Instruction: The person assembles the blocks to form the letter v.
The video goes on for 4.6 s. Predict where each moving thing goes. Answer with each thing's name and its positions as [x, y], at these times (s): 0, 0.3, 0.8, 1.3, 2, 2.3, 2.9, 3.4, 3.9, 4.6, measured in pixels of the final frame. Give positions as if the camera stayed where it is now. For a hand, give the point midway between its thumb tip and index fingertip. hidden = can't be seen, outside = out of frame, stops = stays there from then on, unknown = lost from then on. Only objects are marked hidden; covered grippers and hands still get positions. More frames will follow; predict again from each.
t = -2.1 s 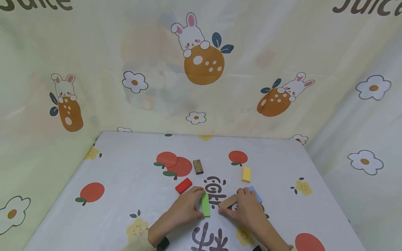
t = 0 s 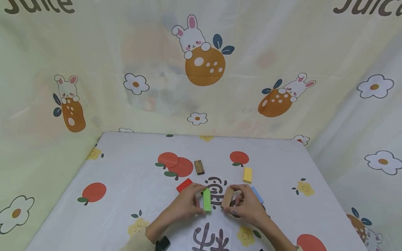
green block: [207, 200] [204, 194] [204, 193] [205, 191] [206, 190] [208, 191] [210, 188] [209, 188] [210, 190] [210, 192]
light wooden block: [227, 198] [228, 196] [230, 194] [229, 192] [226, 190] [224, 191] [223, 189] [222, 190] stops
left hand: [213, 197] [210, 192] [209, 190] [210, 189] [211, 189] [213, 189] [215, 186] [215, 187] [216, 189] [216, 190]
right hand: [232, 196] [233, 194] [235, 192] [234, 190] [231, 187] [230, 188] [229, 187] [227, 188] stops

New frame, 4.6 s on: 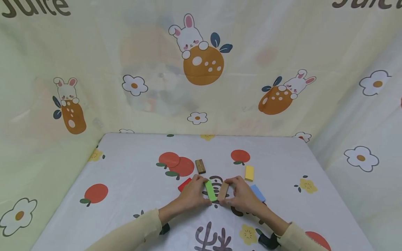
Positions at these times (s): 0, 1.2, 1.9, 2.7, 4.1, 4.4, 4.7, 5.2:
left hand: [217, 189] [219, 185] [220, 187] [225, 203] stops
right hand: [228, 190] [230, 187] [239, 176] [252, 170] [255, 172] [255, 173] [255, 171] [250, 171]

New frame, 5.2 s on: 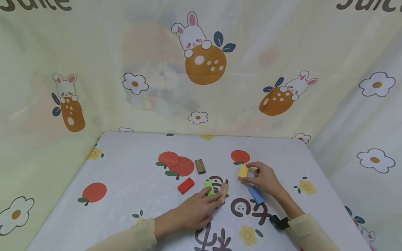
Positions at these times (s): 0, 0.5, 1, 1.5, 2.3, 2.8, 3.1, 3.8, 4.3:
yellow block: [243, 172] [235, 173] [229, 174] stops
right hand: [250, 171] [241, 173] [236, 174] stops

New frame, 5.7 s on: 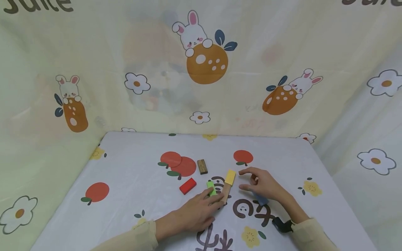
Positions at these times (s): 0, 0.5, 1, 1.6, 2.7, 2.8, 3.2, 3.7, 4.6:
blue block: [261, 199] [261, 199] [259, 195] [260, 196] [260, 195] [260, 194] [258, 189] [255, 178] [246, 166]
right hand: [245, 179] [254, 183] [260, 190] [265, 193] [265, 192] [265, 192] [263, 185] [261, 176] [253, 166]

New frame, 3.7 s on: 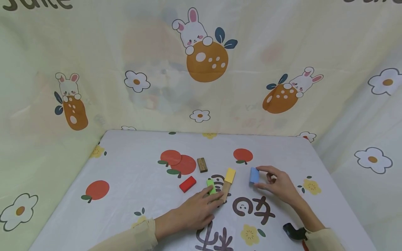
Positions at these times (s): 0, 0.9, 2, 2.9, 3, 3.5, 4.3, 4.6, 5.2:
blue block: [254, 176] [246, 165] [239, 163] [235, 162] stops
right hand: [260, 175] [253, 165] [245, 162] [242, 162] stops

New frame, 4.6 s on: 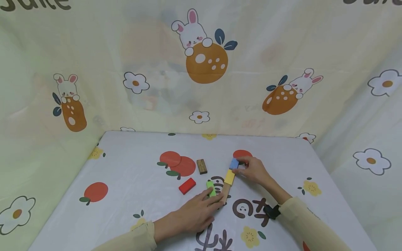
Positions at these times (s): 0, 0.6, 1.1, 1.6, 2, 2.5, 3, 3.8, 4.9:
right hand: [241, 164] [240, 164] [241, 164] [240, 164] [241, 163] [238, 172] [233, 180] [233, 185] [232, 186]

